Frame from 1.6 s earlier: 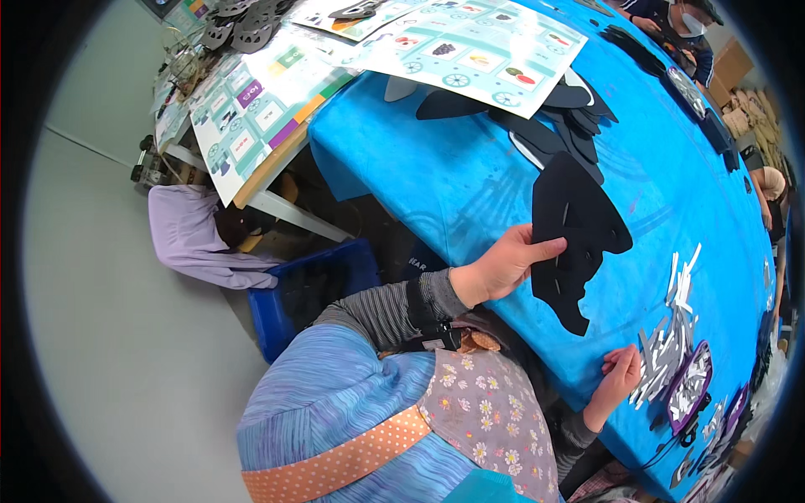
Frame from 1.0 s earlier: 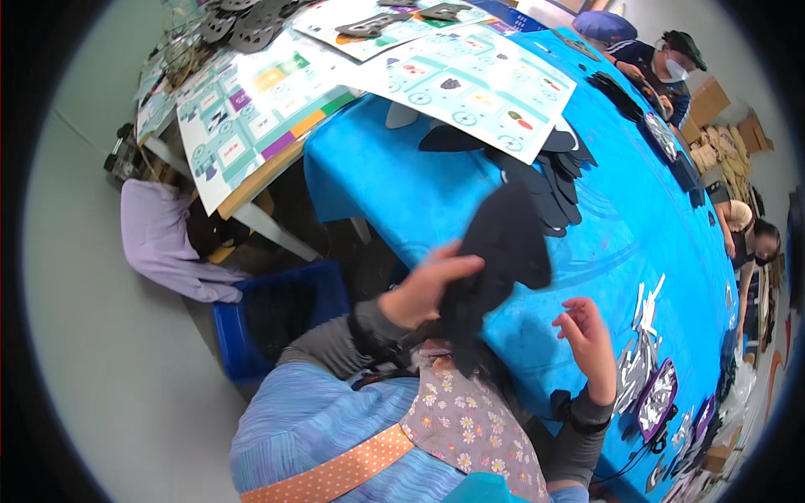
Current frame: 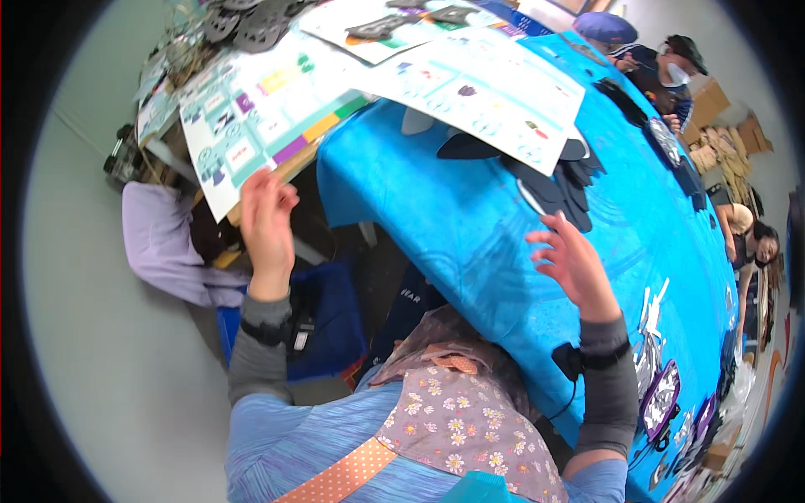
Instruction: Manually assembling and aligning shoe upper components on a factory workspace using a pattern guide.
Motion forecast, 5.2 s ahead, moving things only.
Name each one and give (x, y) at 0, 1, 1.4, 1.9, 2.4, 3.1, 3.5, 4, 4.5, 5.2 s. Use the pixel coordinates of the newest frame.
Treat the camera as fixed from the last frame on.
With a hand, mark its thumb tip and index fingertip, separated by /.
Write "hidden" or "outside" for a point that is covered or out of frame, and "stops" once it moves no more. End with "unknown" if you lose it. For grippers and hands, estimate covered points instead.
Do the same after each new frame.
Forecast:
fruit train poster: (484, 88) (629, 182) (591, 162) (489, 16) hidden hidden hidden (492, 35) stops
poster with colored word squares: (392, 25) (415, 15) (399, 11) outside outside (710, 257) (692, 289) (686, 289) (688, 290) (676, 283)
gray and black cutout shoe overlay: (381, 26) (390, 32) (375, 32) outside outside (684, 212) (679, 249) (675, 256) (679, 264) (671, 277)
gray cutout shoe overlay: (450, 14) (466, 16) (465, 13) outside (627, 3) (731, 306) (697, 334) (694, 332) (700, 332) (692, 329)
gray cutout shoe overlay: (407, 3) outside outside outside outside (756, 300) (724, 331) (725, 316) (730, 316) (745, 339)
left hand: (268, 185)/(268, 167) (373, 61)/(374, 62) (360, 65)/(356, 61) (293, 21)/(294, 11) (357, 66)/(369, 57) (624, 197)/(632, 185) (649, 226)/(654, 222) (637, 235)/(637, 235) (645, 252)/(652, 224) (665, 241)/(676, 240)
right hand: (561, 215)/(539, 218) (654, 343)/(648, 333) (645, 307)/(638, 296) (504, 43)/(475, 56) (561, 219)/(543, 224) (597, 346)/(588, 338) (593, 347)/(584, 340) (589, 356)/(579, 346) stops

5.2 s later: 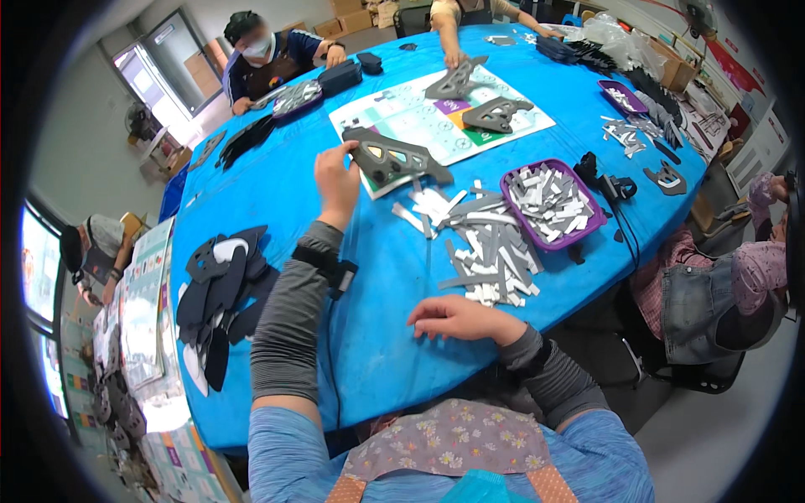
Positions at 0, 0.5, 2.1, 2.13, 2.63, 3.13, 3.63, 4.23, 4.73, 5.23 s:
gray and black cutout shoe overlay: (394, 158) (271, 305) (295, 320) stops
left hand: (353, 158)/(354, 143) (241, 342)/(234, 340) (281, 383)/(272, 380) stops
right hand: (419, 326)/(410, 324) (456, 294)/(451, 291) (622, 118)/(600, 88) (623, 116)/(602, 87) (604, 120)/(584, 95) (607, 150)/(593, 128) (608, 136)/(597, 118) (600, 103)/(590, 88) (584, 98)/(576, 87) (582, 91)/(574, 81)

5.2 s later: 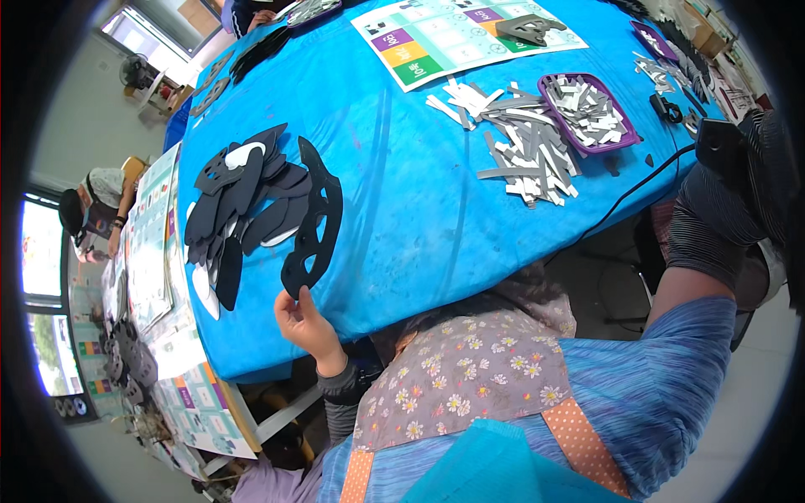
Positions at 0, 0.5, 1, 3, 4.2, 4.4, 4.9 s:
small gray strip: hidden hidden hidden (418, 204) (418, 204) (419, 203) (434, 237)
right hand: (627, 20)/(619, 11) (637, 22)/(630, 15) (677, 29)/(672, 23) (679, 182)/(670, 159) (461, 173)/(447, 159) (441, 201)/(430, 193) (465, 236)/(458, 230)

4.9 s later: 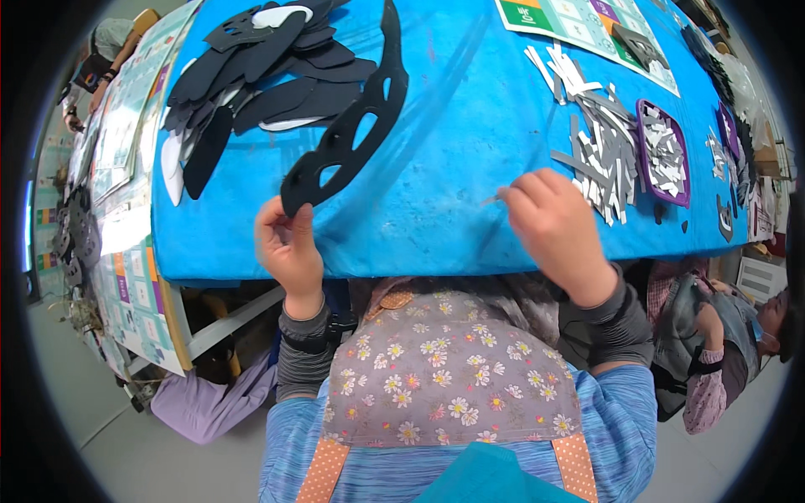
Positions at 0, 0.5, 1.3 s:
gray and black cutout shoe overlay: (365, 119) (361, 128) (446, 202)
small gray strip: (493, 199) (473, 218) hidden
left hand: (306, 205)/(290, 199) (296, 210)/(284, 197) (375, 207)/(368, 187)
right hand: (517, 210)/(515, 200) (486, 260)/(485, 213) (493, 228)/(493, 223)

